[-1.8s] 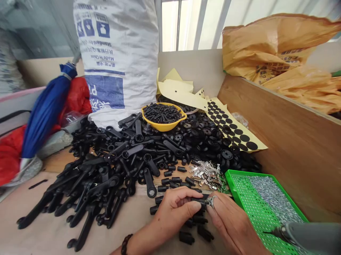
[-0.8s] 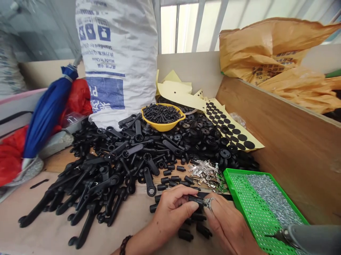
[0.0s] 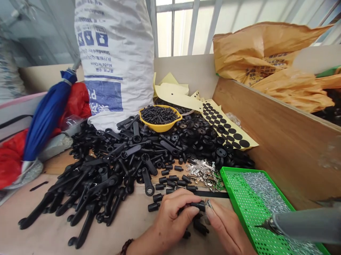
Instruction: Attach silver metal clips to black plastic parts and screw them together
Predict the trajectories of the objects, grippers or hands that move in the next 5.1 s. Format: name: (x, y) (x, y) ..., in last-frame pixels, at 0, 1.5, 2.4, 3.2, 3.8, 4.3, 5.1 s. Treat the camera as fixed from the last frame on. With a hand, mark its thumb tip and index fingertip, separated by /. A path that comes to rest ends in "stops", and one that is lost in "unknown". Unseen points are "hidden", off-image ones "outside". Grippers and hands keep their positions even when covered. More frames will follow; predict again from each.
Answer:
small black plastic cylinder: (198, 207) (199, 208) (198, 215) (195, 218) (185, 198) hidden hidden
left hand: (199, 208)/(206, 204) (202, 206)/(203, 203) (198, 215)/(205, 212) (194, 218)/(200, 212) (184, 200)/(191, 200) (186, 195)/(193, 197) (177, 170)/(179, 174)
right hand: (210, 217)/(197, 210) (210, 211)/(206, 220) (210, 217)/(208, 231) (205, 220)/(203, 233) (210, 202)/(217, 215) (209, 197)/(214, 209) (203, 186)/(204, 194)

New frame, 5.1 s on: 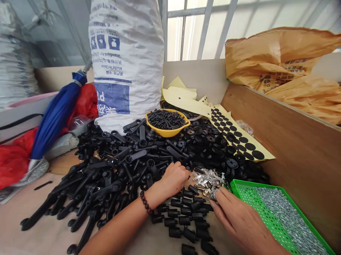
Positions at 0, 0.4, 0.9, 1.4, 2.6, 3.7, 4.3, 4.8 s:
small black plastic cylinder: hidden hidden hidden hidden (176, 168) (177, 181) (191, 199) (201, 220)
silver metal clip: hidden hidden hidden hidden hidden (190, 180) (197, 198) (208, 221)
left hand: (183, 178)/(185, 182) (180, 206)/(184, 207) (167, 184)/(173, 185) (172, 199)/(178, 200) (173, 173)/(180, 167) (178, 177)/(180, 179) (189, 193)/(191, 195) (202, 218)/(200, 214)
right hand: (214, 200)/(214, 208) (210, 201)/(208, 204) (203, 185)/(205, 193) (199, 184)/(200, 190) (194, 173)/(195, 175) (201, 184)/(202, 193) (202, 205)/(202, 213) (216, 231)/(215, 241)

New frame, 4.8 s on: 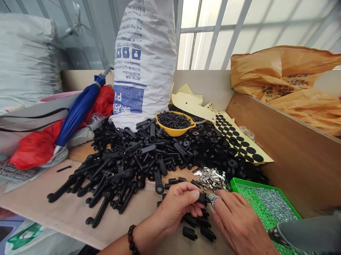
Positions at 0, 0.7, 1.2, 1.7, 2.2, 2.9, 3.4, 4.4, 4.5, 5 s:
small black plastic cylinder: (202, 198) (212, 229) (218, 240) (213, 241) (202, 243) (207, 243) (206, 209) (176, 187) (171, 184) hidden
left hand: (203, 192)/(201, 195) (220, 227)/(214, 223) (225, 244)/(218, 234) (215, 244)/(216, 239) (205, 247)/(204, 238) (210, 248)/(217, 246) (211, 212)/(215, 210) (178, 191)/(182, 188) (172, 187)/(177, 185) (174, 198)/(178, 199)
right hand: (214, 206)/(213, 215) (223, 235)/(219, 245) (227, 247)/outside (220, 246)/outside (213, 248)/outside (218, 245)/(207, 238) (214, 212)/(211, 225) (210, 199)/(215, 211) (211, 197)/(217, 209) (208, 190)/(214, 201)

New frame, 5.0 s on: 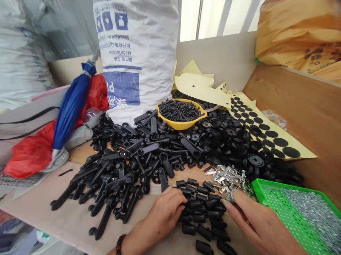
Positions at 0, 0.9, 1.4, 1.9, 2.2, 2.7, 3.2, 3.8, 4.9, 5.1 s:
small black plastic cylinder: hidden hidden hidden (191, 167) (203, 182) (211, 191) (221, 199) (220, 205) (223, 215) (226, 218)
silver metal clip: hidden hidden hidden hidden (209, 177) (217, 187) hidden hidden hidden hidden
left hand: (182, 207)/(188, 208) (195, 169)/(201, 169) (193, 158)/(197, 160) (196, 169)/(200, 169) (205, 175)/(206, 178) (214, 181)/(209, 183) (227, 194)/(223, 193) (222, 210)/(230, 203) (224, 218)/(234, 213) (229, 222)/(241, 220)
right hand: (228, 203)/(236, 217) (209, 169)/(207, 170) (207, 167)/(203, 167) (207, 168)/(207, 174) (213, 180)/(215, 188) (226, 195)/(222, 200) (228, 204)/(223, 211) (233, 207)/(233, 218) (239, 221)/(229, 226) (239, 219)/(234, 231)

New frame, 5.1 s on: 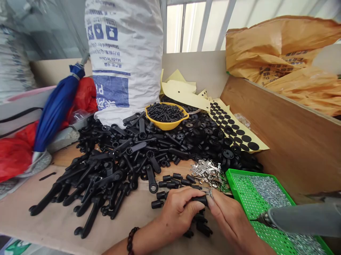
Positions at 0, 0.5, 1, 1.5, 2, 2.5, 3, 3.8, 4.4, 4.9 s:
small black plastic cylinder: (200, 200) (203, 203) (185, 198) hidden hidden hidden hidden hidden hidden hidden
small black plastic cylinder: hidden hidden hidden hidden hidden hidden (178, 158) (188, 163) (192, 163) (189, 164)
left hand: (202, 202)/(211, 200) (203, 205)/(209, 201) (185, 200)/(190, 197) (174, 169)/(176, 174) (180, 168)/(179, 170) (179, 167)/(178, 169) (178, 157)/(178, 158) (191, 163)/(192, 159) (197, 162)/(195, 159) (189, 160)/(187, 159)
right hand: (210, 199)/(207, 211) (209, 200)/(207, 212) (203, 212)/(207, 226) (204, 185)/(203, 192) (196, 167)/(195, 172) (193, 165)/(191, 168) (184, 163)/(183, 165) (191, 169)/(189, 170) (197, 172)/(193, 176) (204, 173)/(196, 172)

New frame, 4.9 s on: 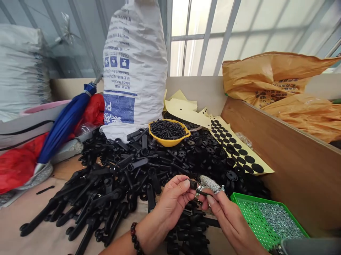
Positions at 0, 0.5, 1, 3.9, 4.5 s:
small black plastic cylinder: (193, 185) (197, 200) (202, 212) hidden hidden
silver metal clip: (201, 191) (202, 201) hidden hidden hidden
left hand: (192, 181)/(190, 179) (196, 196)/(195, 196) (203, 208)/(201, 207) (180, 234)/(187, 230) (171, 210)/(175, 213)
right hand: (209, 196)/(200, 194) (206, 207)/(206, 215) (213, 216)/(212, 230) (220, 238)/(221, 247) unknown

